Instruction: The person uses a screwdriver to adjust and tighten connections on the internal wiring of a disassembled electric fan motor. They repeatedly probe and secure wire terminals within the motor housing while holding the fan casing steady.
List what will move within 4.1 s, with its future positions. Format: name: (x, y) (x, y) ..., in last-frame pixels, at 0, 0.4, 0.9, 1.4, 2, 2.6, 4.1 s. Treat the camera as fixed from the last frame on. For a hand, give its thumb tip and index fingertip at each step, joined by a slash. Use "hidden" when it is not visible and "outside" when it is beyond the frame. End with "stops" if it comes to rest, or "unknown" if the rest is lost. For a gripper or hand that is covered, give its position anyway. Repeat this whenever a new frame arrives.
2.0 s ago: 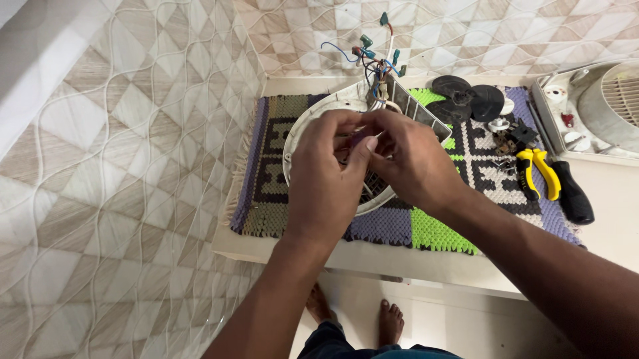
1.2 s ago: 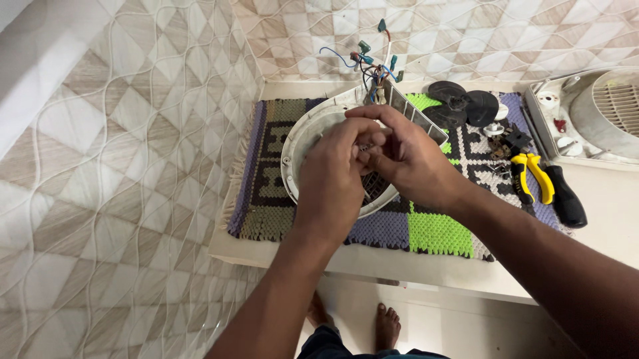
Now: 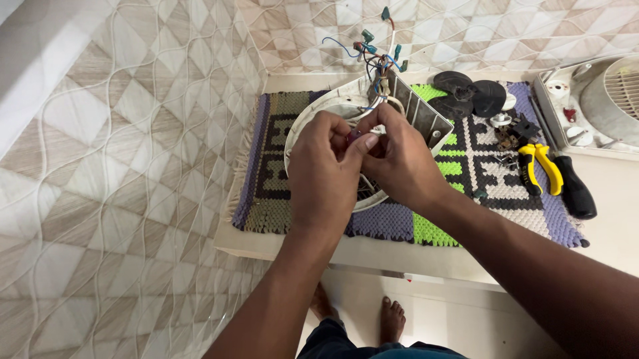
red-handled screwdriver: (353, 137) (360, 142) (356, 150) (351, 148) (363, 148) (345, 137) (338, 137)
left hand: (371, 139)/(347, 140) (354, 148)/(363, 126) (377, 145)/(375, 133) (381, 144)/(348, 135) (367, 157)/(376, 135) (363, 133)/(334, 132) (355, 130)/(337, 121)
right hand: (354, 150)/(366, 133) (357, 152)/(345, 121) (359, 159)/(356, 135) (354, 160)/(363, 145) (361, 168)/(345, 125) (347, 158)/(358, 141) (350, 150)/(346, 132)

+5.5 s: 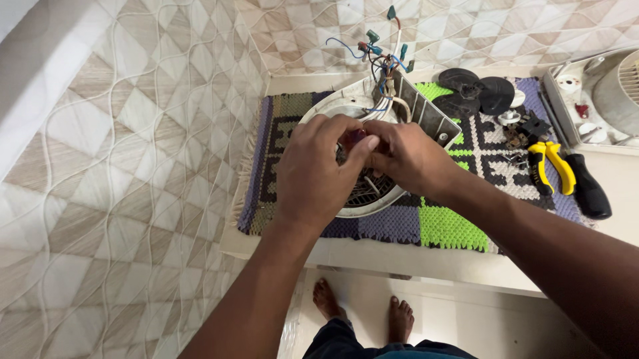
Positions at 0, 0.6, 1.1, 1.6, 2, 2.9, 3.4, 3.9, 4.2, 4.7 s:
white fan housing with motor and wires: (367, 146) (367, 146) (363, 147) (361, 149) (358, 150) stops
left hand: (372, 141)/(356, 126) (369, 136)/(344, 135) (350, 93)/(368, 118) (383, 113)/(372, 139) (367, 119)/(380, 133) (378, 123)/(382, 133) (383, 122)/(392, 148) (378, 122)/(371, 151) (368, 128)/(379, 128) (374, 116)/(378, 153)
right hand: (360, 158)/(355, 140) (361, 166)/(359, 141) (416, 119)/(435, 86) (410, 123)/(424, 87) (410, 124)/(422, 86) stops

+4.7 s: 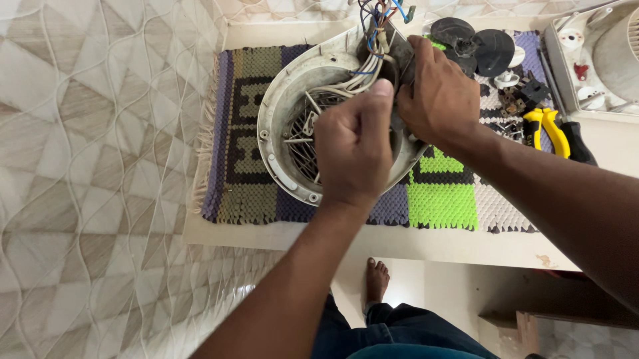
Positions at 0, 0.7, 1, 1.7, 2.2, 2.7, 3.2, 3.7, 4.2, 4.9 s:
red-handled screwdriver: hidden hidden hidden (206, 161) (273, 114) (340, 121) (352, 124) (356, 133) (351, 121) (350, 121)
small metal screw: hidden hidden hidden hidden hidden hidden hidden (218, 104) (210, 98) (204, 83)
left hand: (382, 85)/(382, 133) (410, 143)/(388, 188) (333, 127)/(340, 169) (139, 119)/(201, 172) (178, 196)/(182, 184) (225, 192)/(225, 190) (205, 145)/(214, 140) (206, 109)/(222, 110) (194, 95)/(209, 99) (190, 84)/(209, 86)
right hand: (407, 88)/(420, 40) (412, 89)/(423, 41) (408, 87)/(424, 42) (230, 165)/(217, 149) (243, 83)/(235, 88) (320, 106)/(317, 98) (341, 137)/(327, 108) (343, 160)/(307, 109) (344, 143)/(348, 106) (321, 136)/(331, 121)

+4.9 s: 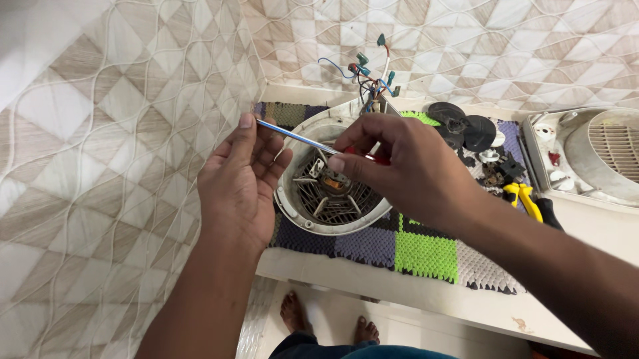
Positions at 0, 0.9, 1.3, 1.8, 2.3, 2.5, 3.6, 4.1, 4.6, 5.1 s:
red-handled screwdriver: (349, 157) (374, 169) (391, 173) (388, 185) (401, 160) (403, 164) (354, 137) (355, 138) (353, 140) (345, 143)
small metal screw: (255, 120) (287, 98) (309, 111) (303, 97) (318, 106) hidden hidden hidden hidden hidden
left hand: (246, 119)/(256, 123) (277, 96)/(294, 102) (301, 111)/(311, 114) (302, 99)/(314, 105) (285, 158)/(284, 151) (295, 181)/(294, 168) (306, 182)/(301, 179) stops
right hand: (328, 162)/(337, 156) (373, 141)/(360, 168) (359, 157)/(334, 94) (339, 144)/(317, 101) (357, 141)/(331, 111) (357, 157)/(341, 138) (338, 168)/(328, 172) (340, 171)/(329, 177) (342, 150)/(364, 144) (336, 163)/(342, 166)

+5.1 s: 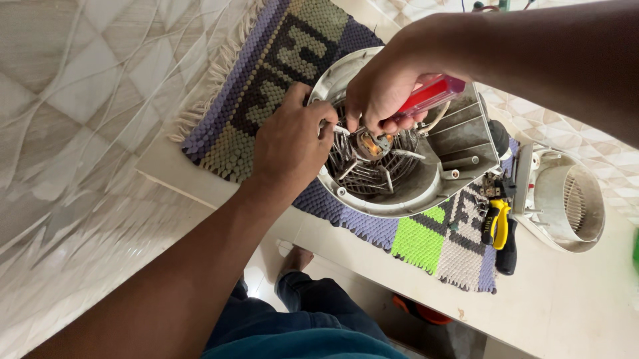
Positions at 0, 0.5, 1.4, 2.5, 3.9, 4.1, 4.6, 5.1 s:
red-handled screwdriver: (402, 110) (400, 115) (390, 115) (397, 115) (453, 126) (450, 137) (452, 140) (438, 123)
left hand: (330, 130)/(327, 123) (332, 132)/(328, 127) (331, 123)/(334, 90) (338, 135)/(334, 134) (347, 131)/(349, 124) (344, 134)/(345, 127) stops
right hand: (378, 127)/(380, 132) (372, 123)/(367, 132) (367, 129)/(371, 131) (361, 123)/(363, 127) (456, 134)/(463, 124) (460, 143)/(463, 138) (468, 149)/(476, 141) (449, 125)/(478, 104)

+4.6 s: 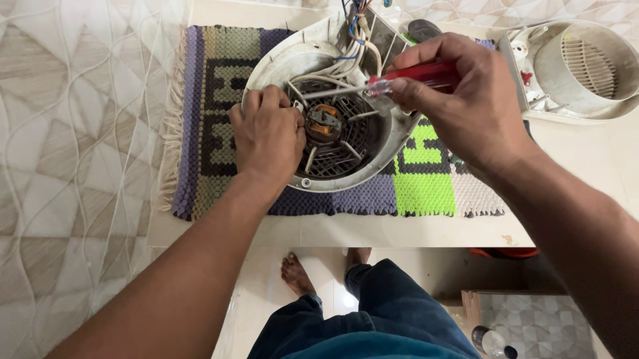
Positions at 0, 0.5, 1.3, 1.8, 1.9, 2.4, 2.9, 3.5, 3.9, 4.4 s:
red-handled screwdriver: (379, 86) (346, 86) (332, 98) (339, 109) (337, 114) (343, 120) (346, 121) (368, 114) (373, 113) (376, 114)
left hand: (301, 135)/(299, 128) (298, 137)/(297, 128) (278, 140)/(286, 100) (264, 132)/(251, 130) (272, 134)/(272, 138) (274, 147)/(280, 149) (279, 146)/(277, 138) (236, 86)/(282, 89) (234, 89)/(279, 97) (211, 113)/(284, 119)
right hand: (398, 85)/(402, 71) (356, 81)/(368, 45) (339, 88)/(346, 49) (352, 99)/(363, 85) (349, 104)/(361, 93) (357, 115)/(368, 103) (363, 113)/(373, 103) (388, 108)/(403, 95) (395, 105)/(409, 93) (398, 106)/(413, 93)

